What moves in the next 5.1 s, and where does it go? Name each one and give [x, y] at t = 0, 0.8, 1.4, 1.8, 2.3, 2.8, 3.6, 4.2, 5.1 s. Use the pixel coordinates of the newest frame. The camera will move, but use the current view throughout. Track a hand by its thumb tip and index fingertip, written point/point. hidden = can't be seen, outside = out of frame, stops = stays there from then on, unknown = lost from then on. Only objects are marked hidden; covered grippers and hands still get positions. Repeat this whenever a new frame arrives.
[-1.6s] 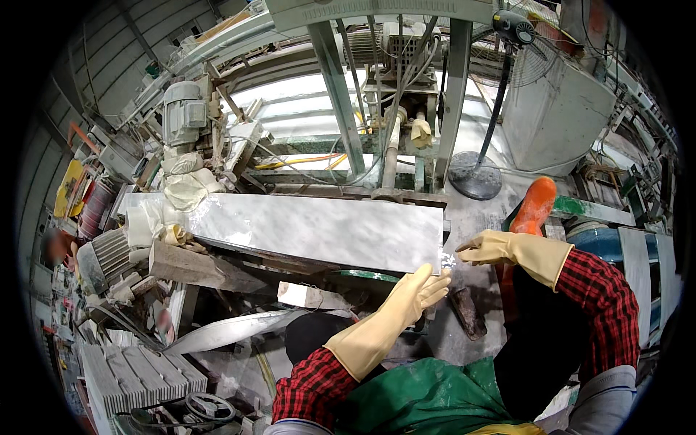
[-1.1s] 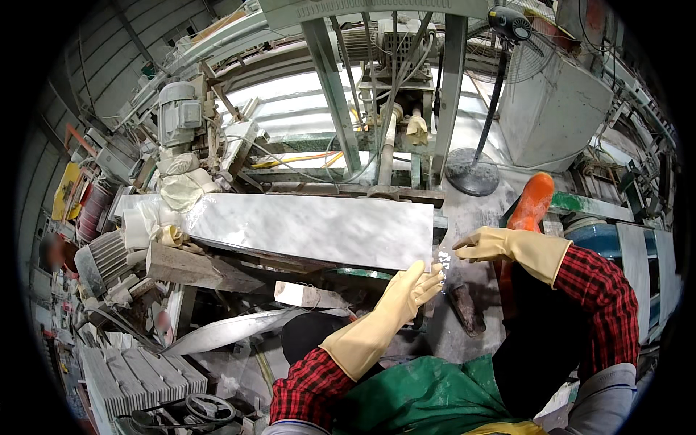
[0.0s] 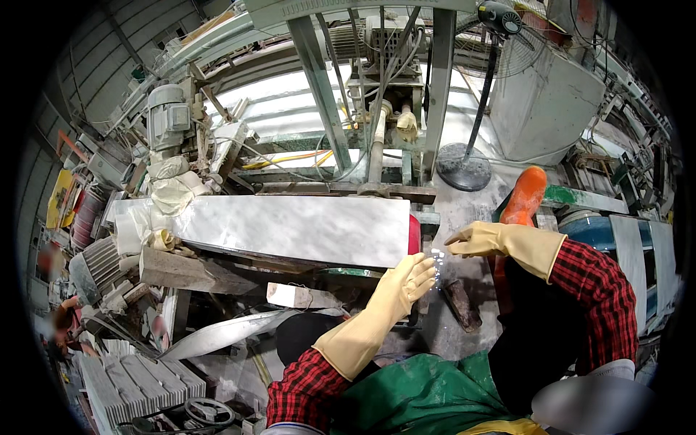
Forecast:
left hand: [414, 256]/[422, 256] [402, 254]/[413, 253] [399, 255]/[414, 252] [397, 243]/[406, 240] [425, 263]/[435, 263] [419, 257]/[430, 257] [420, 257]/[431, 256] [419, 256]/[431, 255] [417, 249]/[426, 247]

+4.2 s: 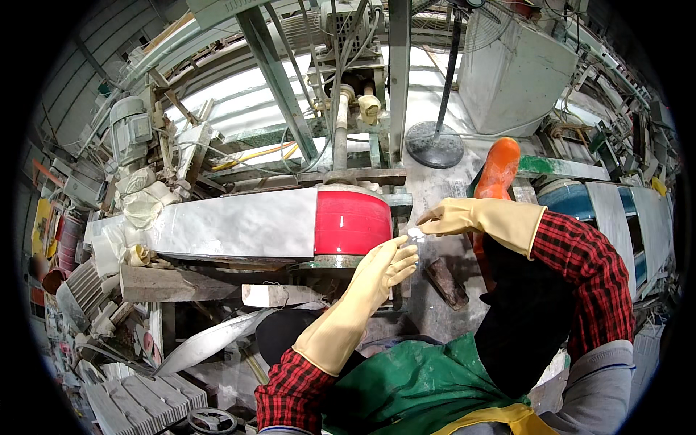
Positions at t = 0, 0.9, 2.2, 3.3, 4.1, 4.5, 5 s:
white marble slab with dark veins: [612, 228] [612, 228] [610, 245] [609, 241] [415, 192] [367, 208] [350, 217]
left hand: [390, 242]/[403, 239] [387, 234]/[397, 231] [383, 280]/[386, 277] [393, 283]/[394, 275] [397, 238]/[402, 195] [331, 221]/[352, 201] [314, 233]/[330, 216]
right hand: [422, 232]/[419, 226] [419, 224]/[418, 216] [595, 260]/[608, 248] [617, 248]/[615, 249] [478, 186]/[465, 173] [422, 223]/[402, 202] [463, 177]/[452, 168]

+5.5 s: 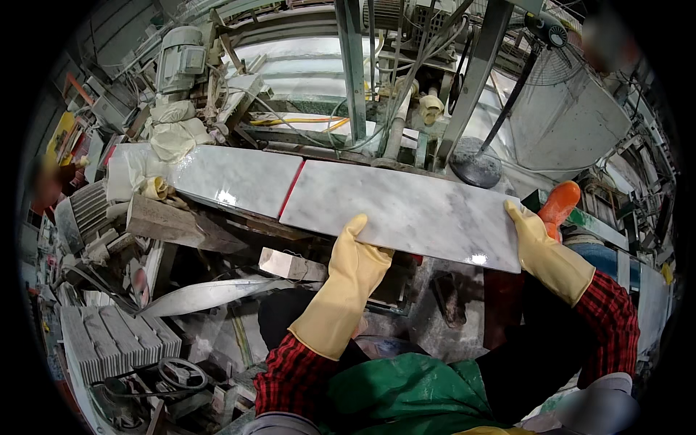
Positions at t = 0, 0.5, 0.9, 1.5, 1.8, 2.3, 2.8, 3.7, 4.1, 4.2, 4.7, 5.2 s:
white marble slab with dark veins: [405, 213] [391, 214] [384, 212] [376, 209] [374, 206] [370, 203] [375, 200] [362, 194] [341, 191] stops
left hand: [362, 216]/[376, 205] [410, 242]/[426, 241] [404, 240]/[415, 239] [398, 239]/[407, 239] [429, 243]/[430, 260] [419, 240]/[426, 254] [425, 245]/[435, 246] [427, 248]/[442, 255] [424, 245]/[436, 249] [423, 245]/[436, 249] [417, 241]/[429, 243] [386, 242]/[397, 248]
right hand: [505, 201]/[499, 204] [485, 211]/[484, 211] [472, 225]/[474, 215] [482, 239]/[458, 215] [484, 236]/[452, 211] [463, 253]/[458, 243] [440, 248]/[453, 257] [457, 259]/[436, 243] unknown

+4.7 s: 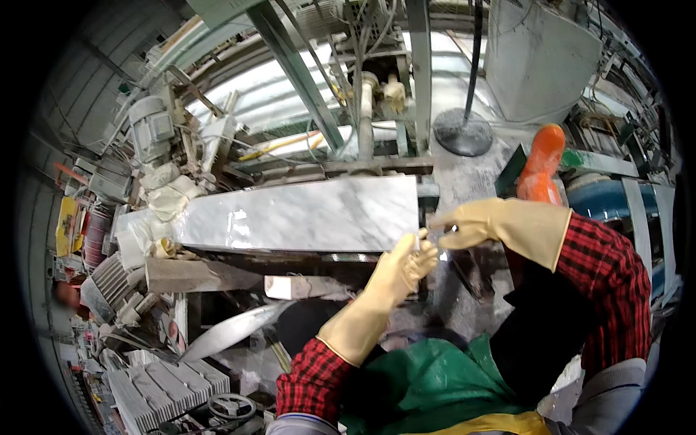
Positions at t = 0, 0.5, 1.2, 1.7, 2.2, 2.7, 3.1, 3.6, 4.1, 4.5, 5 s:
left hand: [407, 236]/[423, 234] [378, 245]/[392, 247] [375, 236]/[391, 234] [382, 241]/[395, 239] [424, 251]/[434, 249] [435, 260]/[447, 258] [432, 259]/[443, 256] [431, 257]/[442, 253] stops
right hand: [444, 246]/[433, 225] [441, 230]/[423, 209] [441, 237]/[440, 225] [437, 259]/[423, 239] [458, 254]/[442, 233] [454, 257]/[436, 237] unknown

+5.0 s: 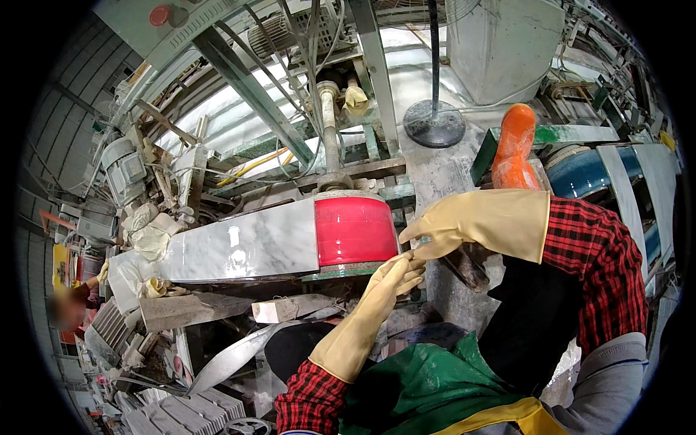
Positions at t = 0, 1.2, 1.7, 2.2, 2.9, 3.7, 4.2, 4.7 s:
white marble slab with soft gray streaks: [625, 197] [625, 197] [625, 197] [625, 197] [625, 197] [625, 197] [625, 197] [623, 211]
right hand: [421, 257]/[405, 240] [418, 254]/[401, 236] [418, 254]/[400, 236] [419, 255]/[401, 239] [419, 254]/[402, 236] [419, 253]/[402, 234] [416, 192]/[400, 180] [609, 216]/[624, 206]

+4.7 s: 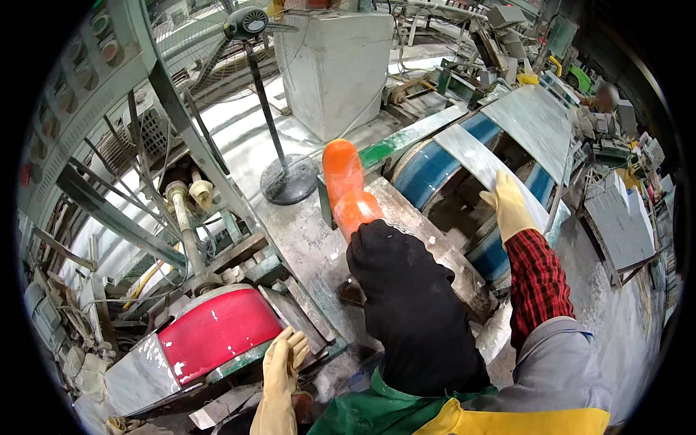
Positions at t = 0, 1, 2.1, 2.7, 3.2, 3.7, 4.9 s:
white marble slab with soft gray streaks: [495, 174] [494, 159] [133, 348] [154, 382] [193, 354] stops
left hand: [282, 340]/[289, 329] [289, 343]/[295, 333] [223, 359]/[216, 303] [178, 361]/[181, 337] [186, 364]/[192, 341] [204, 360]/[207, 339] [238, 348]/[245, 346]
right hand: [481, 188]/[494, 169] [511, 178]/[512, 167] [249, 242]/[216, 242] [231, 310]/[191, 294] [256, 234]/[256, 237] [246, 236]/[251, 238] [234, 268]/[247, 244]

